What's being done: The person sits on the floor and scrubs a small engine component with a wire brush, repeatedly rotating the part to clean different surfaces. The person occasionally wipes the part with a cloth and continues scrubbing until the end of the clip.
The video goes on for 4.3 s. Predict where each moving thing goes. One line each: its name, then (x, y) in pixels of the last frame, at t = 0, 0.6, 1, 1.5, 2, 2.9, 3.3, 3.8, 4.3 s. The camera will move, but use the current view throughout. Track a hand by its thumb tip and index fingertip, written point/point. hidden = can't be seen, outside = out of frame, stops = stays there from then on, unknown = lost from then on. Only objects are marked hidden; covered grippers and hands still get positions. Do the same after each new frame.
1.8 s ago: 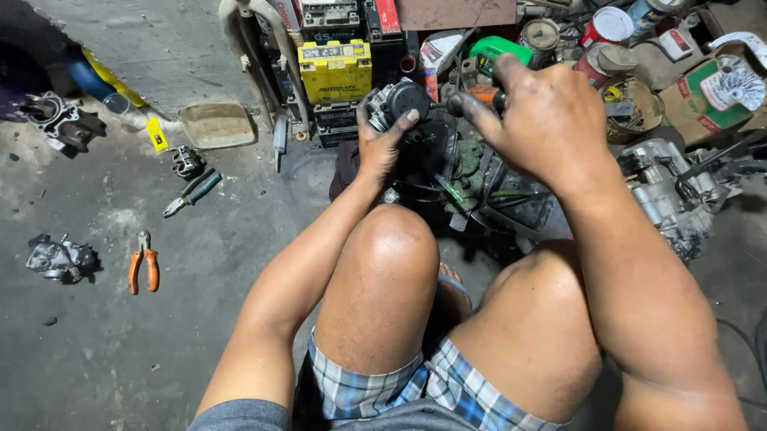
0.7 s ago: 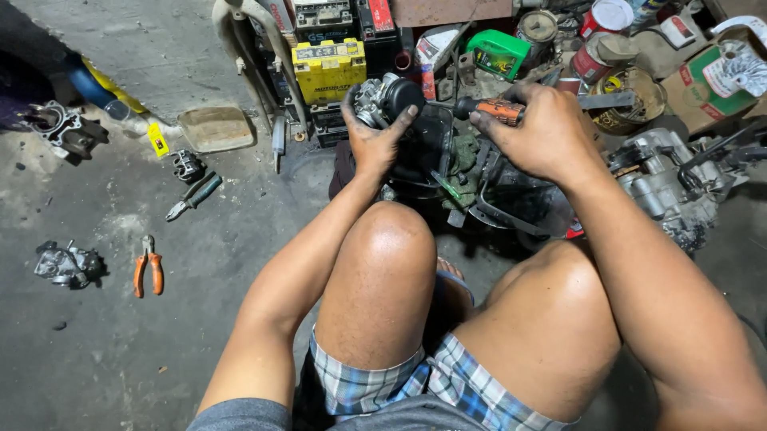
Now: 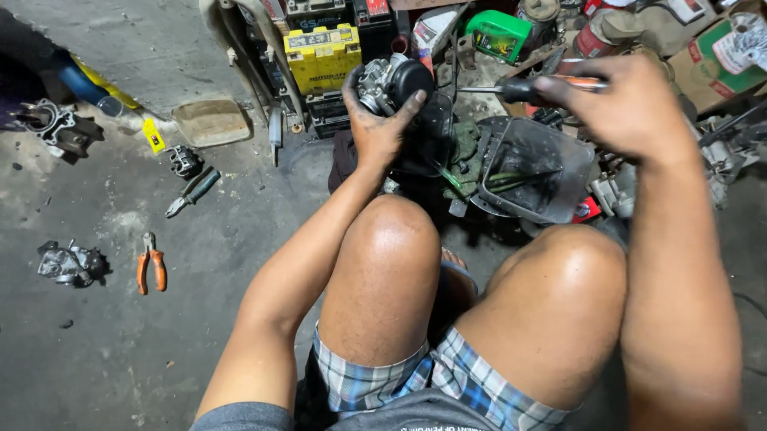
orange and black screwdriver: (545, 87) (548, 157) (533, 167) (522, 171) stops
left hand: (421, 101)/(360, 67) (420, 100)/(368, 72) (422, 104)/(372, 73) (422, 105)/(372, 74) (421, 105)/(372, 74) (426, 96)/(374, 72) (419, 96)/(376, 75) stops
right hand: (548, 89)/(563, 86) (557, 165)/(573, 153) (533, 179)/(537, 161) (515, 196)/(519, 198) (510, 194)/(507, 200) (504, 204)/(499, 195) (505, 201)/(501, 198) (515, 201)/(512, 190) (523, 156)/(515, 150)

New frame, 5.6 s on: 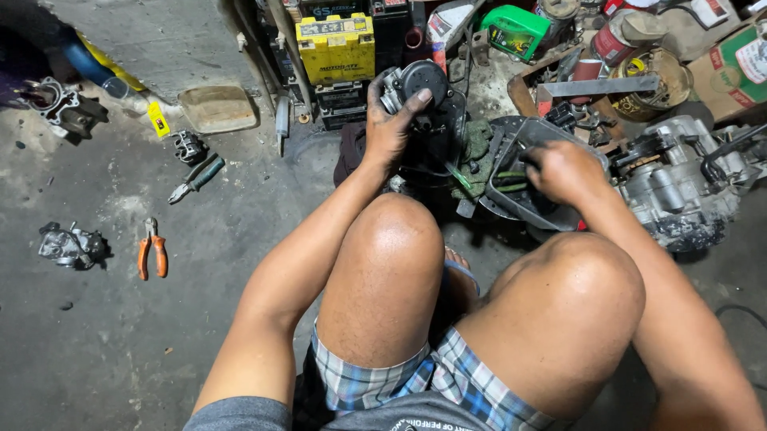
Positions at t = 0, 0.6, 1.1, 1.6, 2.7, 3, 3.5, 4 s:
left hand: (423, 98)/(393, 71) (421, 101)/(392, 72) (430, 90)/(394, 70) (431, 90)/(395, 70) (418, 86)/(396, 79) (434, 94)/(408, 82) (402, 77)/(379, 76) (405, 84)/(382, 81)
right hand: (535, 171)/(529, 152) (525, 150)/(533, 156) (527, 159)/(526, 156) (557, 165)/(561, 171) (531, 154)/(536, 127) (482, 144)/(486, 81) (514, 199)/(506, 178) (478, 140)/(477, 118)

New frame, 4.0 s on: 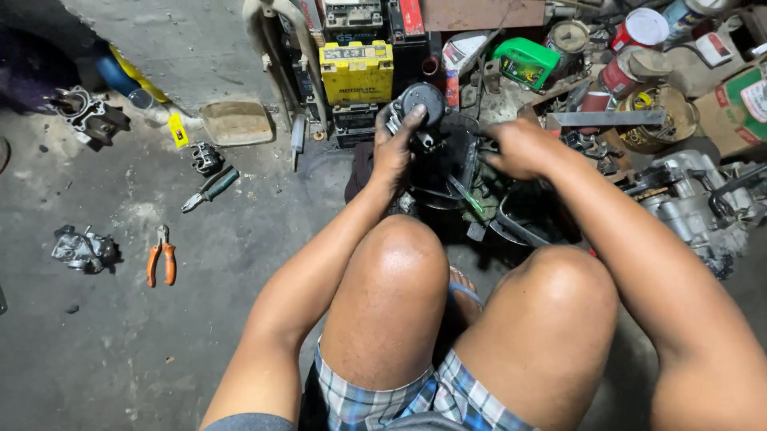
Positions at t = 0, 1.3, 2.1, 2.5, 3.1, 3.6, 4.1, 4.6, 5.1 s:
carburetor with round black cap: (416, 113) (420, 126) (423, 126) (424, 126) (422, 124) (420, 125) stops
metal socket wrench with green grip: (472, 202) (472, 202) (472, 202) (472, 202) (472, 202) (472, 202) (474, 210) (492, 139) (496, 142)
left hand: (420, 106)/(396, 102) (427, 112)/(404, 105) (434, 113)/(409, 105) (432, 114)/(407, 106) (433, 113)/(408, 104) (432, 114)/(407, 106) (426, 108)/(402, 105) stops
right hand: (489, 162)/(488, 140) (459, 147)/(454, 143) (453, 135)/(456, 141) (450, 131)/(456, 139) (459, 146)/(461, 148) (457, 147)/(461, 150) (448, 177)/(457, 164) (443, 181)/(456, 176) (434, 189)/(442, 183)

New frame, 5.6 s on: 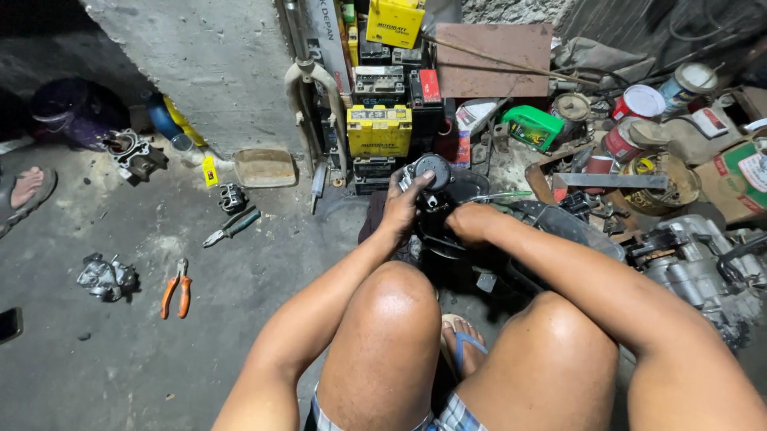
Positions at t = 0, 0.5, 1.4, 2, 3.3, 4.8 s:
carburetor with round black cap: (427, 178) (427, 177) (429, 176) (429, 174) (430, 172) (443, 185)
metal socket wrench with green grip: (501, 199) (500, 199) (481, 187) (483, 179) (488, 184) (513, 200)
left hand: (435, 169)/(415, 165) (433, 169)/(413, 165) (432, 167)/(412, 164) (437, 166)/(415, 163) (416, 166)/(403, 164) (405, 156)/(436, 165)
right hand: (459, 238)/(458, 228) (465, 248)/(471, 239) (473, 201)/(471, 181) (477, 177)/(467, 170) (488, 201)/(491, 189) (517, 201)/(513, 192)

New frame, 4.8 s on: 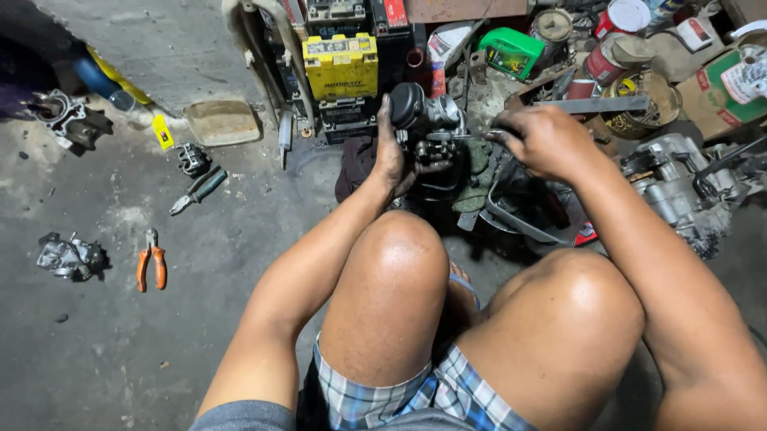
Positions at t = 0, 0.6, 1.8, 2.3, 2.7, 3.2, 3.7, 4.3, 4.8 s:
carburetor with round black cap: (424, 123) (415, 117) (417, 118) (426, 121) (426, 113) (413, 110) (423, 114) (419, 110) (432, 121)
metal socket wrench with green grip: (500, 135) (509, 119) (517, 120) (518, 108) (529, 120) (514, 123) (514, 100) (517, 102) (516, 107)
left hand: (379, 92)/(415, 102) (366, 86)/(411, 93) (377, 93)/(420, 101) (402, 104)/(425, 107) (408, 114)/(417, 111) (403, 119)/(404, 112) (427, 123)/(411, 113) (438, 129)/(410, 98) (453, 150)/(424, 100)
right hand: (505, 135)/(500, 126) (523, 124)/(521, 112) (535, 124)/(530, 116) (537, 115)/(532, 110) (527, 136)/(530, 115) (514, 138)/(516, 121) (522, 112)/(523, 99) stops

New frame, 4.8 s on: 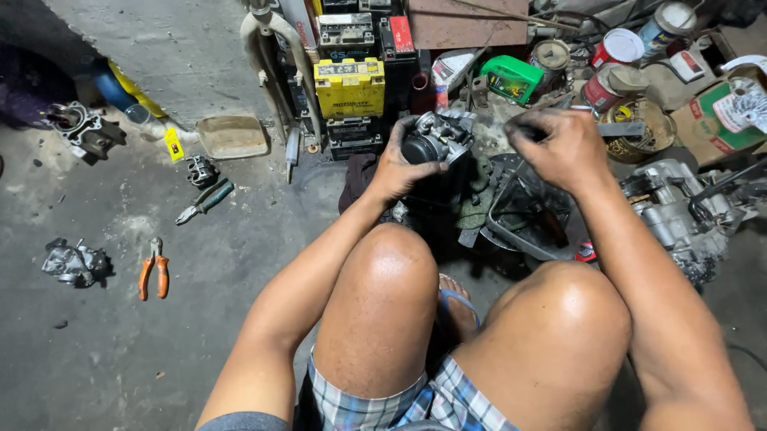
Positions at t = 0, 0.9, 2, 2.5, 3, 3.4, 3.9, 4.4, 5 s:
carburetor with round black cap: (435, 140) (436, 142) (436, 156) (436, 156) (437, 155) (436, 157) (435, 157) (439, 170) (440, 163)
metal socket wrench with green grip: (515, 128) (514, 137) (513, 142) (533, 139) (528, 142) (524, 142) (523, 124) (508, 148) (492, 169)
left hand: (455, 168)/(428, 120) (457, 163)/(420, 115) (443, 184)/(426, 126) (441, 184)/(425, 128) (442, 183)/(425, 127) (442, 183)/(424, 128) (438, 186)/(423, 129) (430, 205)/(433, 143) (435, 192)/(434, 147)
right hand: (517, 136)/(521, 126) (515, 143)/(524, 131) (525, 152)/(526, 128) (542, 147)/(546, 127) (531, 153)/(533, 130) (528, 153)/(527, 133) (537, 131)/(542, 117) (510, 156)/(516, 146) (503, 172)/(498, 159)

